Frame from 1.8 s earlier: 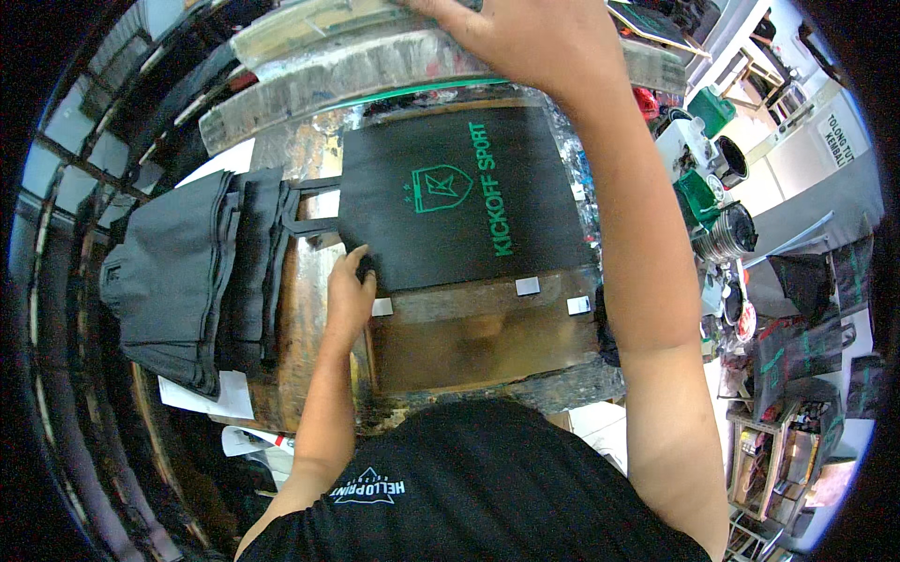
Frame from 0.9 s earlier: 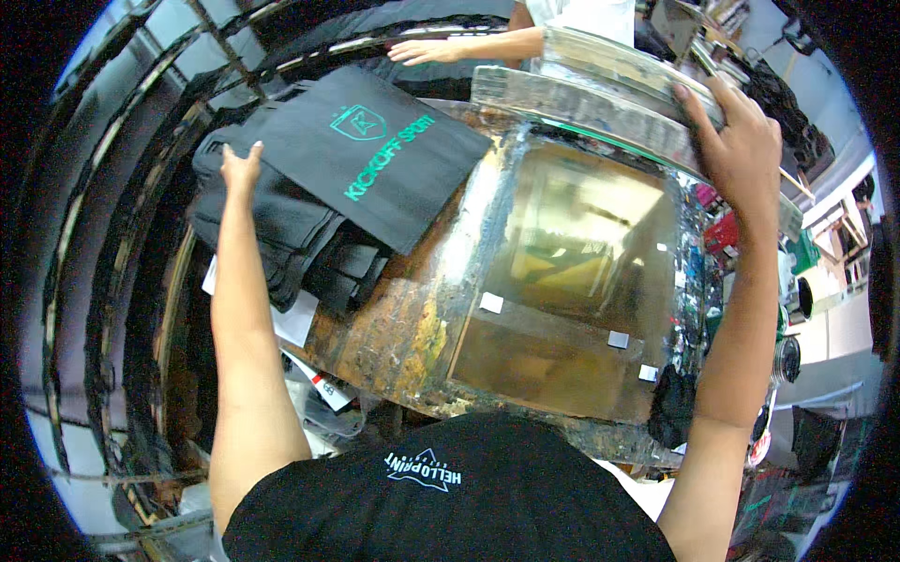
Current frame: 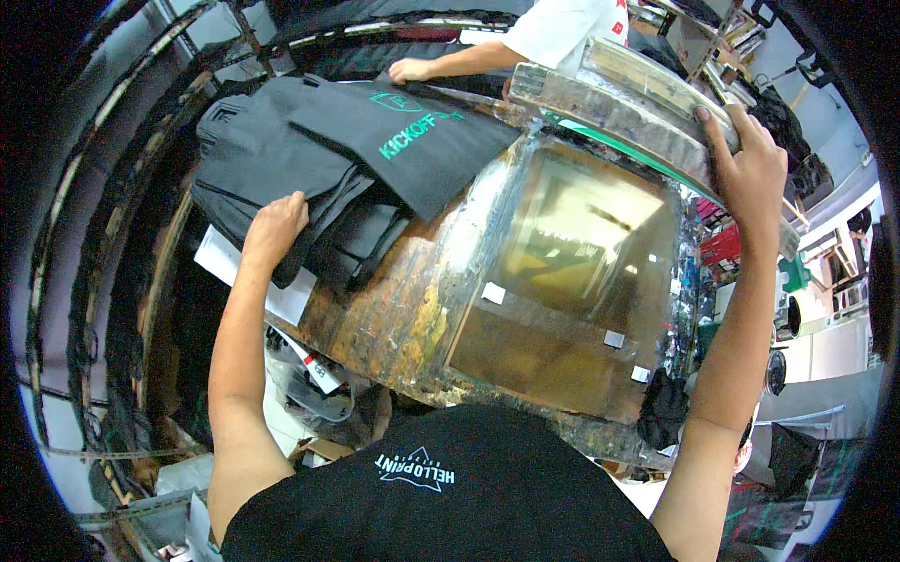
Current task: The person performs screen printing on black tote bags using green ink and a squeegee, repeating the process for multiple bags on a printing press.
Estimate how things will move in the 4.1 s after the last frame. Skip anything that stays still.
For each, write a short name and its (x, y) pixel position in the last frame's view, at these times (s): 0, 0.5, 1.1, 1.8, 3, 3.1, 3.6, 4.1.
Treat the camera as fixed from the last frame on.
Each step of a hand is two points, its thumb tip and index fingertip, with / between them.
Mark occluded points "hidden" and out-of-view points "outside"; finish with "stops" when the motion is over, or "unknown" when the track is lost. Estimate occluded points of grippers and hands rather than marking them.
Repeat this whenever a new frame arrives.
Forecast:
wooden screen printing frame: (640, 133) (635, 137) (639, 139) (646, 142) (631, 141) (635, 143) (590, 229) (589, 239)
wooden squeegee: (661, 84) (658, 84) (656, 82) (648, 85) hidden hidden (579, 257) (565, 289)
black tote bag: (274, 169) (295, 144) (359, 132) (544, 229) (583, 242) (468, 178) stops
left hand: (300, 209)/(294, 205) (278, 187)/(275, 187) (370, 165)/(389, 149) (559, 344)/(570, 286) (590, 346)/(588, 274) (577, 300)/(560, 225) (499, 305)/(476, 251) (491, 325)/(467, 257)
right hand: (704, 115)/(726, 111) (695, 118)/(718, 118) (699, 108)/(722, 103) (697, 86)/(711, 114) (704, 94)/(720, 107) (696, 110)/(714, 109) (620, 292)/(631, 255) (601, 321)/(613, 284)

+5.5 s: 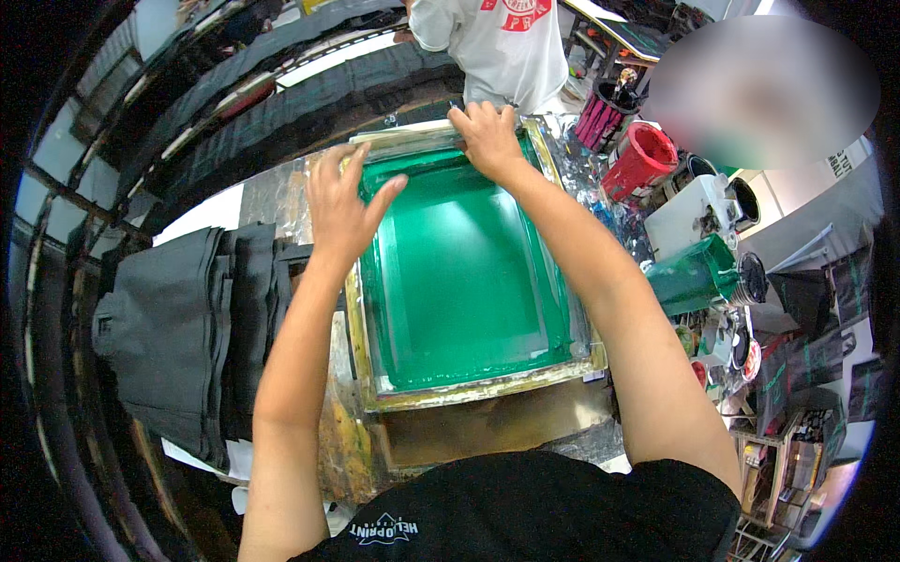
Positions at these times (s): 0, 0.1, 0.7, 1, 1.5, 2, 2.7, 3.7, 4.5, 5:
wooden screen printing frame: (461, 267) (461, 267) (461, 267) (461, 267) (461, 267) (461, 267) (467, 254) (438, 132) (446, 111) (447, 115)
wooden squeegee: (429, 139) (429, 141) (436, 174) (442, 242) (465, 355) (473, 370) (448, 326) (344, 91) (383, 46) (389, 49)
black tote bag: (298, 260) (298, 260) (298, 260) (298, 260) (298, 260) (298, 260) (298, 260) (440, 248) (221, 269) hidden
left hand: (401, 189)/(365, 153) (412, 159)/(380, 128) (422, 183)/(386, 177) (431, 253)/(395, 247) (455, 369)/(417, 368) (407, 405)/(361, 371) (348, 367)/(281, 328) (304, 302)/(298, 272) (159, 360)/(134, 361) (198, 399)/(189, 386)
right hand: (463, 133)/(452, 118) (462, 133)/(452, 122) (472, 166)/(462, 155) (489, 234)/(479, 222) (520, 347)/(507, 337) (515, 381)/(504, 359) (477, 344)/(531, 296) (389, 52)/(516, 64) (470, 43)/(524, 16) (476, 49)/(523, 13)

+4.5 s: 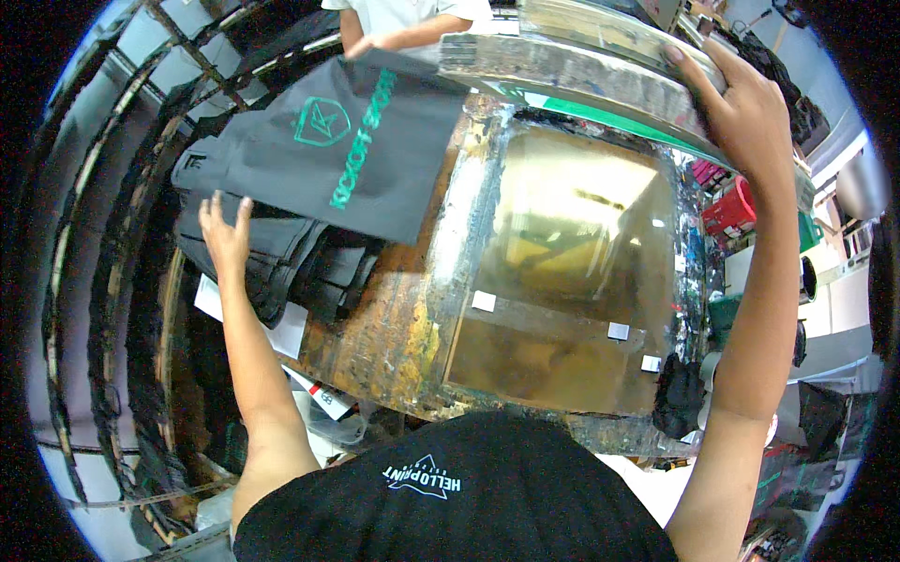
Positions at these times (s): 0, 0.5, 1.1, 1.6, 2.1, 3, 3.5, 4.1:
wooden screen printing frame: (619, 98) (618, 102) (612, 117) (624, 119) (623, 122) (581, 222) stops
wooden squeegee: (619, 31) (620, 35) (620, 67) (603, 56) (595, 60) (573, 245) (558, 259) (573, 134)
black tote bag: (246, 225) (261, 185) (439, 223) (557, 213) (573, 237) (445, 186) stops
left hand: (248, 201)/(218, 193) (276, 247)/(272, 233) (531, 326)/(531, 281) (590, 327)/(589, 268) (624, 357)/(617, 293) (491, 318)/(456, 264) (488, 332)/(449, 270) (486, 347)/(446, 279)
right hand: (680, 58)/(704, 58) (682, 63)/(704, 55) (664, 70)/(706, 106) (662, 52)/(695, 89) (660, 50)/(692, 88) (615, 275)/(625, 236) (601, 288)/(609, 252) (603, 154)/(602, 130)

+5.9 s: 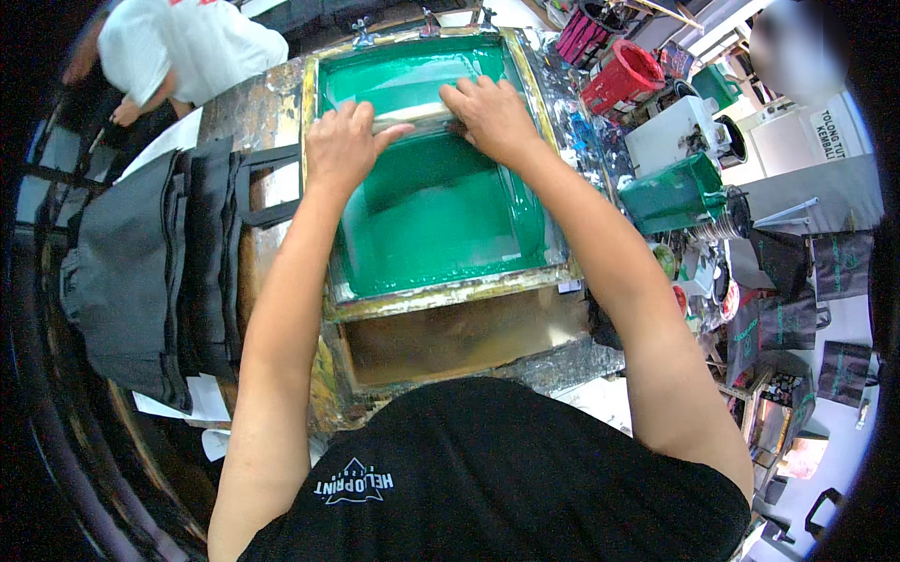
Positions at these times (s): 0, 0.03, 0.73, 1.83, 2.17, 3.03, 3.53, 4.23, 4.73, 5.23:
wooden screen printing frame: (429, 166) (429, 166) (429, 166) (420, 89) (418, 26) (406, 14) (402, 17) (378, 31) (362, 54) (388, 41)
wooden squeegee: (415, 118) (416, 126) (432, 260) (352, 28) outside outside outside outside outside outside
black tote bag: (271, 185) (271, 185) (271, 185) (271, 185) (437, 165) (218, 206) (107, 159) (107, 159) hidden hidden
black tote bag: (127, 274) (127, 274) (127, 274) (127, 274) (127, 274) (127, 274) (127, 274) (126, 271) (289, 201) (352, 174)
left hand: (405, 129)/(361, 126) (408, 138)/(363, 134) (424, 296)/(378, 254) (277, 203)/(212, 176) (343, 272)/(304, 235) (90, 258)/(85, 241) (181, 325)/(149, 316) (181, 296)/(178, 294) (432, 281)/(413, 229) (445, 292)/(416, 226)
right hand: (459, 122)/(450, 95) (464, 129)/(453, 103) (493, 256)/(477, 236) (423, 8)/outside outside outside outside outside outside outside

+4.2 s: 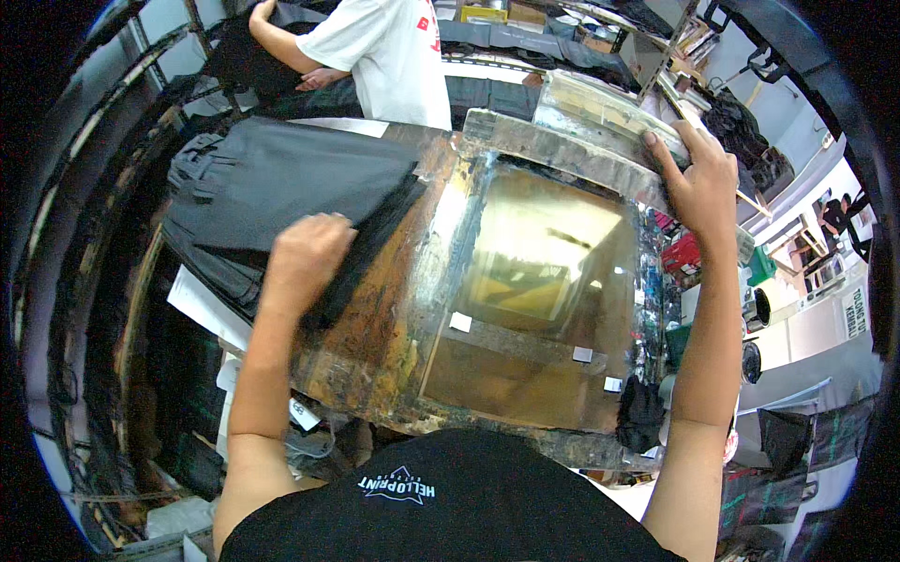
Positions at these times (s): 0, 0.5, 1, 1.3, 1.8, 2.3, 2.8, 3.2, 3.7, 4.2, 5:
wooden screen printing frame: (570, 157) (558, 167) (580, 169) (594, 171) (594, 174) (582, 211) (555, 257) stops
wooden squeegee: (612, 110) (603, 117) (584, 120) (588, 115) (576, 116) (598, 166) (550, 289) (531, 314) (546, 220) (551, 172) (557, 173)
black tote bag: (295, 183) (436, 235) (489, 244) (545, 265) (542, 271) (433, 213) stops
left hand: (346, 234)/(342, 231) (515, 346)/(517, 303) (521, 358)/(520, 302) (574, 375)/(572, 320) (576, 385)/(577, 334) (500, 241)/(454, 182) (470, 343)/(435, 287) (463, 351)/(432, 294) (455, 359)/(424, 303) (453, 359)/(425, 310) (557, 180)/(533, 161)
right hand: (651, 140)/(674, 130) (642, 144)/(666, 129) (639, 120)/(668, 149) (636, 114)/(663, 137) (637, 119)/(661, 140) (628, 194)/(658, 178) (581, 320)/(591, 285) (566, 341)/(574, 306) (574, 242)/(578, 212) (570, 196)/(572, 165) (578, 191)/(578, 173)

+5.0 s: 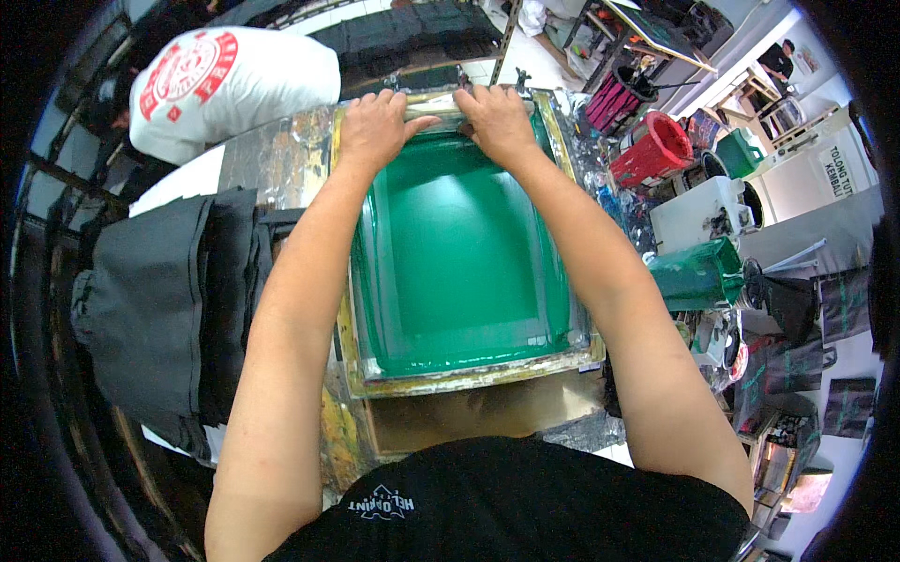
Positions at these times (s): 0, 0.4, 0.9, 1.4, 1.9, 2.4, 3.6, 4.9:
wooden screen printing frame: (464, 242) (464, 242) (464, 242) (464, 242) (469, 199) (460, 124) (444, 96) (457, 91)
wooden squeegee: (433, 110) (446, 194) (467, 346) (461, 358) (451, 201) (414, 34) (419, 8) (435, 16)
black tote bag: (281, 225) (281, 225) (281, 225) (281, 225) (281, 225) (461, 232) (205, 241) (93, 230)
black tote bag: (145, 309) (145, 309) (145, 309) (145, 309) (145, 309) (145, 309) (145, 309) (252, 273)
left hand: (434, 122)/(395, 110) (444, 206)/(400, 198) (467, 353)/(425, 346) (387, 381)/(343, 352) (320, 319)/(239, 273) (355, 326)/(325, 286) (94, 288)/(73, 284) (412, 308)/(414, 297)
right hand: (472, 120)/(462, 99) (487, 191)/(481, 182) (516, 340)/(507, 329) (506, 364)/(496, 343) (498, 235)/(565, 140) (516, 19)/(601, 45) (536, 33)/outside (556, 30)/outside

